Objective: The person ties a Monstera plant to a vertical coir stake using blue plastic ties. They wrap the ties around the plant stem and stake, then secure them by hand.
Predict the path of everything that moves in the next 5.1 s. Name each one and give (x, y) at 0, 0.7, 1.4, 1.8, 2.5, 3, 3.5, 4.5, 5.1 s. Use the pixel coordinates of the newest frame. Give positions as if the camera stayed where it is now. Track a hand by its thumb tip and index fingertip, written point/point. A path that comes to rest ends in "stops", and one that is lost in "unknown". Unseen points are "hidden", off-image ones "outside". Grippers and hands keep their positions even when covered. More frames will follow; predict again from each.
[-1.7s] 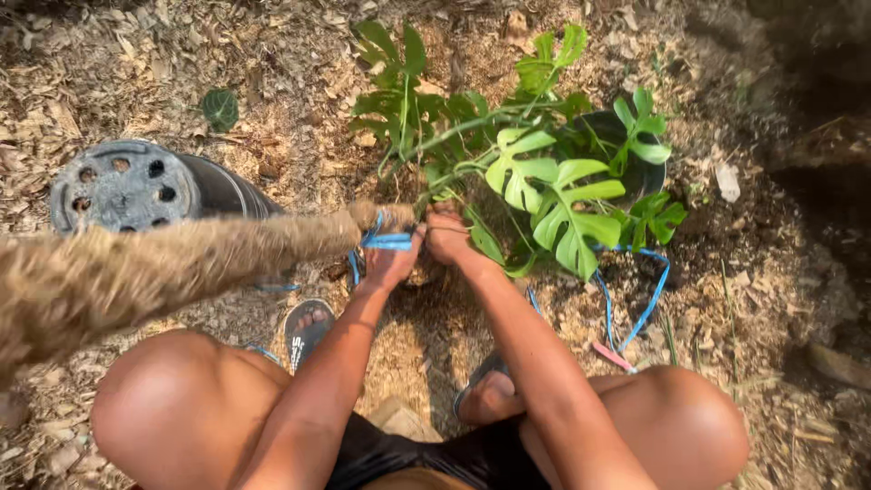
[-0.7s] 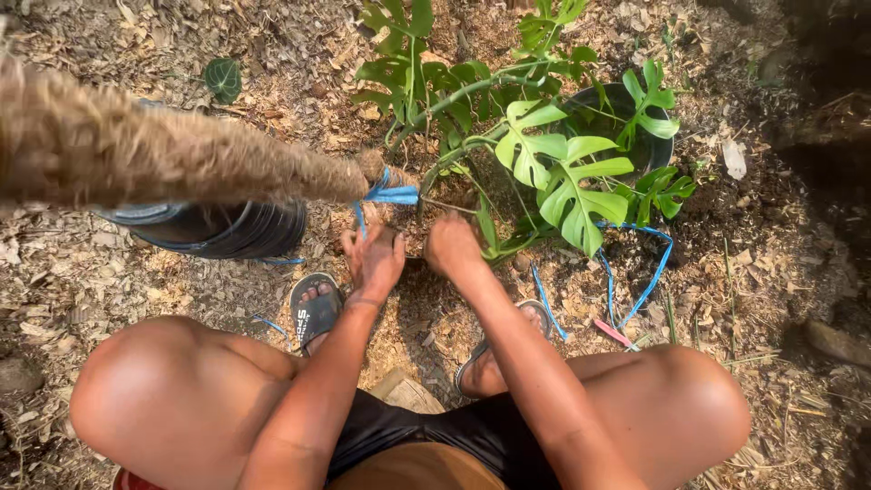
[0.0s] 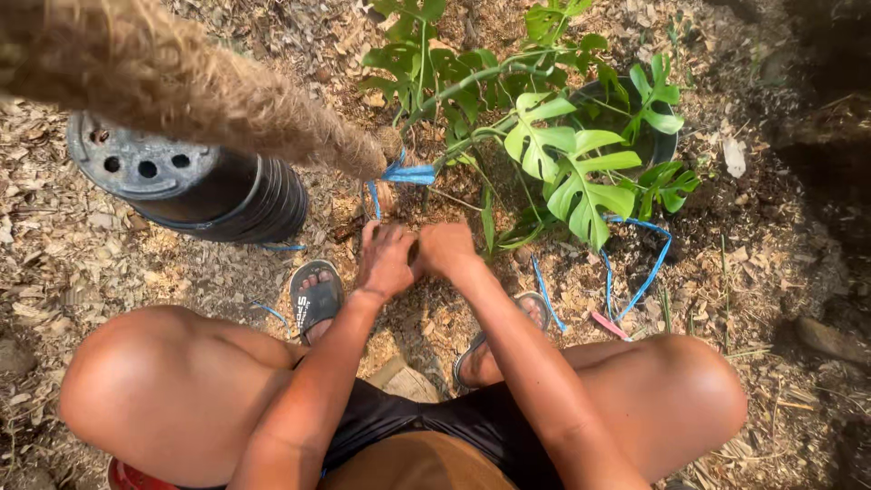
coir stake: (204, 93) (204, 93) (204, 93) (204, 93) (204, 93) (204, 93) (350, 59) (462, 41) (519, 35)
left hand: (416, 257)/(411, 242) (375, 198)/(374, 191) (401, 163)/(403, 167) (399, 165)/(404, 150) (408, 212)/(397, 173) (385, 180)/(366, 149) (377, 141)/(378, 101) (389, 147)/(373, 122) (419, 204)/(406, 176)
right hand: (429, 262)/(436, 249) (454, 205)/(459, 178) (437, 209)/(432, 162) (441, 202)/(446, 186) (432, 218)/(452, 180) (408, 242)/(423, 211) (480, 162)/(478, 166) (428, 128)/(432, 120) (443, 114)/(447, 138)

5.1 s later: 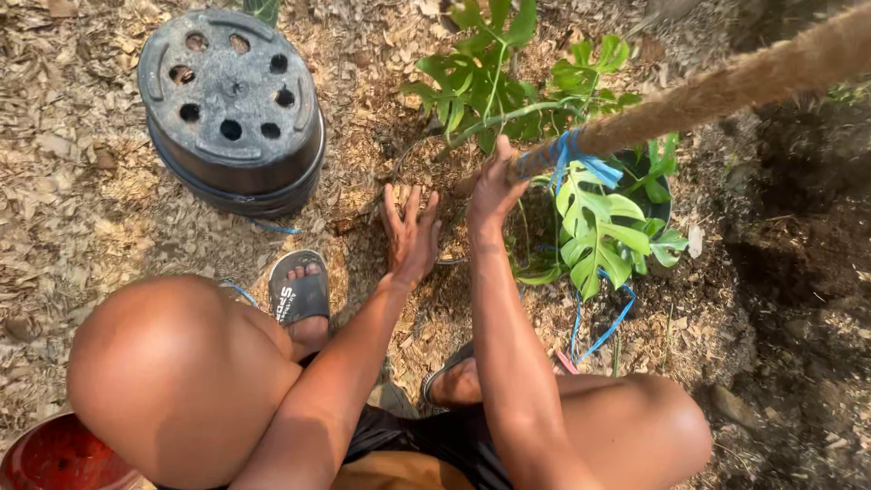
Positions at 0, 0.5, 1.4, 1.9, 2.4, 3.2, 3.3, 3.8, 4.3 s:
coir stake: (653, 116) (657, 140) (662, 134) (644, 125) (634, 98) (717, 79) (709, 80) (655, 122) (650, 73)
Monstera plant: (565, 177) (565, 177) (565, 177) (565, 177) (578, 197) (639, 200) (677, 226) (610, 281) (605, 277)
left hand: (437, 218)/(433, 189) (435, 199)/(454, 183) (432, 212)/(446, 194) (447, 202)/(442, 172) (535, 131)/(542, 46) (656, 141)/(685, 42) (647, 139)/(677, 41) (570, 175)/(558, 73) (483, 212)/(477, 151)
right hand: (501, 144)/(496, 167) (493, 163)/(491, 185) (486, 154)/(486, 176) (468, 172)/(501, 150) (582, 189)/(582, 186) (541, 185)/(586, 160) (513, 192)/(571, 166) (529, 191)/(564, 168) (510, 197)/(559, 171)

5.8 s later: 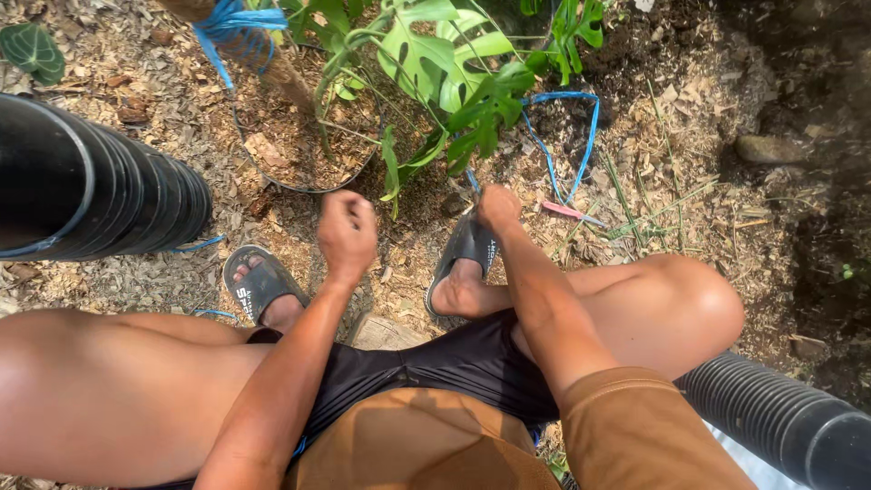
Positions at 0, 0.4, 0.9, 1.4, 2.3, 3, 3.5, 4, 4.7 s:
short blue plastic tie: (472, 182) (393, 242) (380, 231) (436, 226) (521, 167) (556, 163) (626, 171) (595, 154) (596, 155)
pink-handled knife: (566, 212) (566, 212) (561, 210) (579, 180) (539, 193) (600, 121) (637, 146) (784, 120) (556, 178)
left hand: (361, 202)/(353, 198) (393, 219)/(403, 222) (368, 237)/(376, 243) (438, 227)/(444, 232) (506, 175)/(517, 178) (543, 184)/(548, 190) (616, 206)/(603, 214) (562, 188)/(559, 208) (565, 177)/(570, 168)
right hand: (478, 200)/(487, 197) (391, 245)/(398, 252) (556, 198)/(547, 204) (584, 177)/(561, 182) (547, 213)/(574, 146) (599, 169)/(619, 118) (647, 166)/(670, 188) (762, 150)/(763, 171) (642, 167)/(646, 155)

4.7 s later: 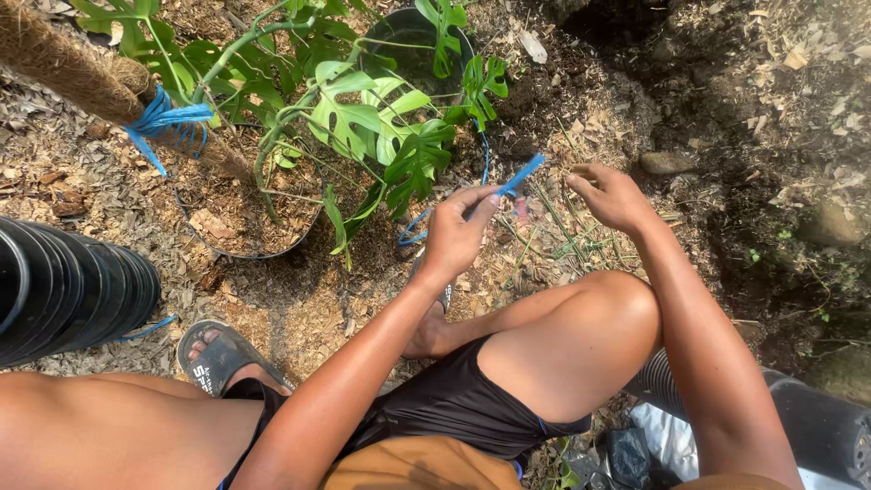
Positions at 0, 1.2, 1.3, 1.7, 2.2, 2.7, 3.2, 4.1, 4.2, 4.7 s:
coir stake: (109, 93) (109, 93) (109, 93) (109, 93) (109, 93) (109, 93) outside outside outside outside
Monstera plant: (354, 112) (354, 112) (354, 112) (354, 112) (354, 112) (318, 108) (375, 88) (365, 86) (359, 71) (318, 163)
short blue plastic tie: (519, 177) (478, 172) (477, 172) (276, 169) (243, 224) (344, 191) (387, 147) (376, 80) (369, 76) (296, 186)
left hand: (496, 201)/(500, 192) (462, 169)/(466, 165) (456, 168)/(460, 165) (307, 194)/(314, 190) (267, 252)/(264, 239) (97, 234)/(59, 196) outside outside outside outside
right hand: (567, 181)/(571, 170) (492, 154)/(491, 163) (496, 151)/(495, 161) (519, 150)/(536, 143) (289, 271)/(267, 245) (349, 118)/(347, 123) (373, 74)/(383, 97) (362, 19)/(353, 21) (347, 27)/(342, 12) (268, 117)/(271, 106)

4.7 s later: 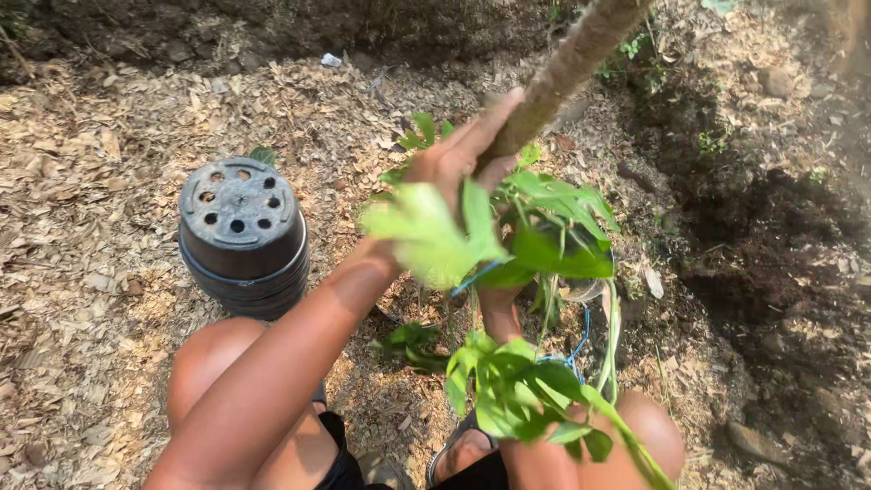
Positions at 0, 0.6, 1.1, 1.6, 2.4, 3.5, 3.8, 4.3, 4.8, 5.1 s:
coir stake: (551, 93) (522, 106) (486, 137) (473, 139) (484, 133) (560, 94) (555, 87) (565, 86) (567, 89) (560, 83)
Monstera plant: (524, 272) (532, 319) (530, 331) (544, 307) (553, 310) (509, 282) (482, 290) (446, 274) (409, 283) (399, 280)
short blue plastic tie: (476, 278) (458, 297) (459, 326) (497, 324) (574, 322) (553, 228) (545, 267) (536, 251) (506, 280) (476, 257)
left hand: (510, 166)/(517, 94) (523, 246)/(533, 237) (497, 272)/(490, 255) (499, 249)/(495, 236) (492, 261)/(470, 216) (458, 228)/(459, 211) (445, 213)/(454, 196) (451, 218)/(465, 200) (448, 221)/(463, 199) (445, 212)/(457, 191)
right hand: (490, 233)/(499, 229) (485, 267)/(480, 254) (473, 279)/(481, 265) (589, 312)/(583, 272) (583, 265)/(581, 253) (510, 210)/(519, 192) (512, 221)/(514, 200) (502, 203)/(506, 185) (480, 226)/(474, 204) (451, 212)/(446, 187)

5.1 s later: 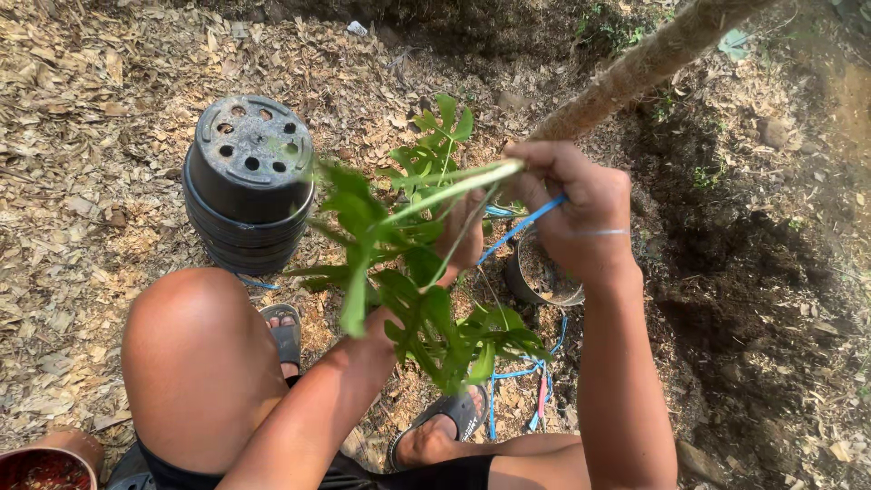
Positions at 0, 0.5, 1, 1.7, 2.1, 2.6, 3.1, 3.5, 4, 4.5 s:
coir stake: (619, 88) (624, 86) (616, 94) (614, 95) (615, 78) (687, 56) (651, 75) (633, 91) (620, 77) (612, 100)
Monstera plant: (422, 245) (437, 211) (454, 242) (435, 207) (453, 202) (498, 198) (481, 190) (494, 199) stops
short blue plastic tie: (524, 225) (556, 197) (578, 222) (557, 194) (570, 196) (595, 192) (593, 186) (595, 183) (599, 201) (702, 107)
left hand: (481, 189)/(492, 173) (477, 192)/(488, 179) (484, 203)/(486, 176) (479, 196)/(488, 181) (490, 216)/(483, 190) (490, 222)/(480, 193) (541, 175)/(553, 137) (567, 167)/(565, 137) (561, 163)/(550, 144) (566, 162)/(558, 131)
right hand: (510, 176)/(513, 150) (545, 141)/(566, 138) (555, 168)/(570, 170) (548, 143)/(574, 147) (556, 142)/(591, 140) (577, 144)/(595, 122) (570, 143)/(591, 123) (566, 135)/(594, 113) (562, 193)/(565, 212) (684, 132)/(704, 105)

